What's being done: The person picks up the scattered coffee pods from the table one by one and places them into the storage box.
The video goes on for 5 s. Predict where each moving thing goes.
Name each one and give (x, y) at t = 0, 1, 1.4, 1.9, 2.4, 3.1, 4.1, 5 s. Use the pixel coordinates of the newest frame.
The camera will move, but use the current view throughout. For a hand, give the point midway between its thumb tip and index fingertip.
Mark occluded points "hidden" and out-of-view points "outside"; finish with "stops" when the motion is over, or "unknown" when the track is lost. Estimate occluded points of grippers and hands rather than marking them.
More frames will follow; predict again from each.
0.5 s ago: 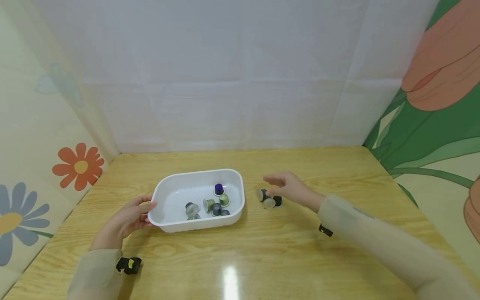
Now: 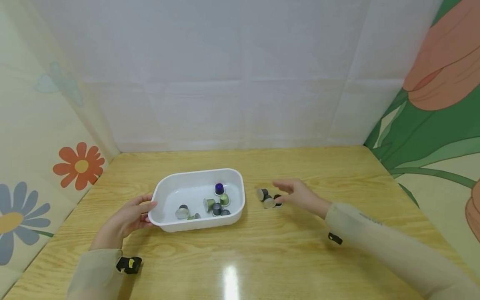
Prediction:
black coffee pod: (277, 200) (278, 198) (280, 192) (268, 181) (255, 176) (237, 172) (214, 174) (199, 179)
right hand: (266, 190) (266, 200) (269, 191) (258, 181) (245, 176) (225, 173) (203, 175) (189, 180)

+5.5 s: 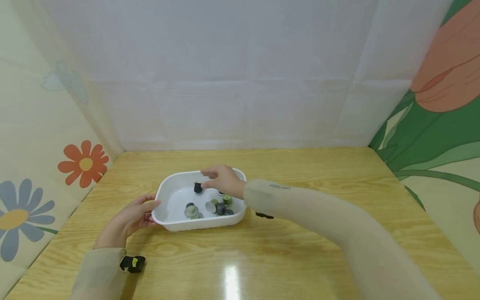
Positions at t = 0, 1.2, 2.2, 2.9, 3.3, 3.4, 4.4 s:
dark coffee pod with silver lid: hidden hidden (265, 193) (262, 181) (254, 174) (253, 173) (226, 173)
right hand: (193, 178) (253, 182) (254, 191) (251, 180) (243, 174) (240, 173) (213, 175)

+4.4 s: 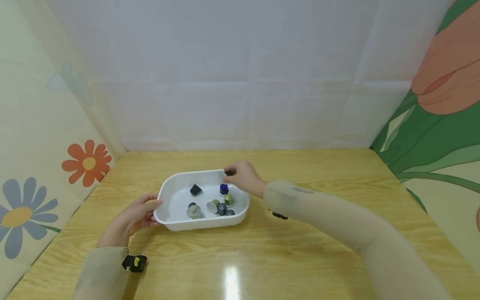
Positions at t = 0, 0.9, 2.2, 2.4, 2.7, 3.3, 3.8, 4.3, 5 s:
dark coffee pod with silver lid: (228, 173) (215, 178) (216, 192) stops
right hand: (215, 175) (203, 178) (241, 183) (246, 184) (253, 186) (259, 190) (261, 195) (261, 198) (259, 201)

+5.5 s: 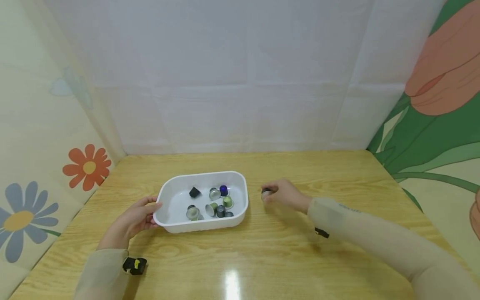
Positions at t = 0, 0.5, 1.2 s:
dark coffee pod with silver lid: (266, 193) (257, 183) (240, 178)
right hand: (255, 193) (245, 183) (228, 179)

